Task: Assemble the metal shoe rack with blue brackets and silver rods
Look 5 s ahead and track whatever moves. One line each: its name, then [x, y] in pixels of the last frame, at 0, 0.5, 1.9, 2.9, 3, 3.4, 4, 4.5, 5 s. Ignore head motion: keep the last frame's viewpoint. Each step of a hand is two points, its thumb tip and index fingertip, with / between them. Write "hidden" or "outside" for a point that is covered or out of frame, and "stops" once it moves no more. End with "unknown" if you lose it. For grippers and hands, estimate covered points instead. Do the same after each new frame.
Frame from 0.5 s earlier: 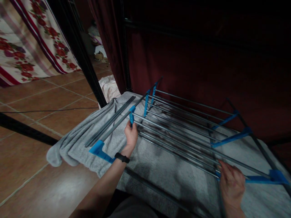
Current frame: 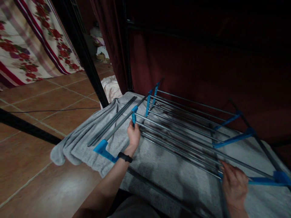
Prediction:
metal shoe rack with blue brackets and silver rods: [181, 136] [181, 136] [181, 136] [182, 131] [183, 131] [183, 131] [182, 130] [182, 130] [181, 133]
left hand: [136, 123]/[137, 121] [137, 123]/[137, 121] [137, 124]/[138, 122] [170, 141]/[173, 137] [169, 141]/[172, 138] [170, 141]/[172, 138] [169, 139]/[172, 135] [169, 139]/[171, 135] [166, 138]/[170, 135]
right hand: [222, 170]/[222, 162] [201, 157]/[202, 153] [200, 160]/[200, 155] [199, 154]/[199, 149] [201, 156]/[201, 150] [255, 186]/[267, 187] [247, 176]/[250, 173] [246, 176]/[249, 173] [253, 178]/[248, 173]

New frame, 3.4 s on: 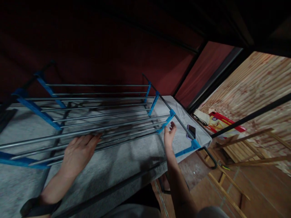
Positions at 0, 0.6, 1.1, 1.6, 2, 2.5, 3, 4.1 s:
metal shoe rack with blue brackets and silver rods: [110, 122] [110, 122] [109, 123] [110, 126] [111, 129] stops
left hand: [100, 143]/[103, 137] [97, 141]/[101, 134] [95, 142]/[99, 135] [93, 143]/[99, 136] [95, 144]/[99, 137] [74, 153]/[80, 146] [23, 160]/[23, 162] [20, 157]/outside
right hand: [167, 127]/[172, 123] [163, 124]/[165, 121] [163, 125]/[164, 121] [165, 124]/[164, 122] [162, 124]/[164, 123] stops

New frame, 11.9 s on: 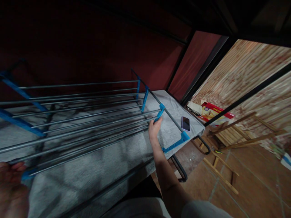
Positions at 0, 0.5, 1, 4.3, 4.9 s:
metal shoe rack with blue brackets and silver rods: [99, 122] [99, 131] [96, 131] [100, 124] [105, 123]
right hand: [154, 121]/[157, 117] [156, 118]/[158, 118] [158, 119]/[158, 119] [153, 120]/[151, 121] [158, 122]/[159, 118]

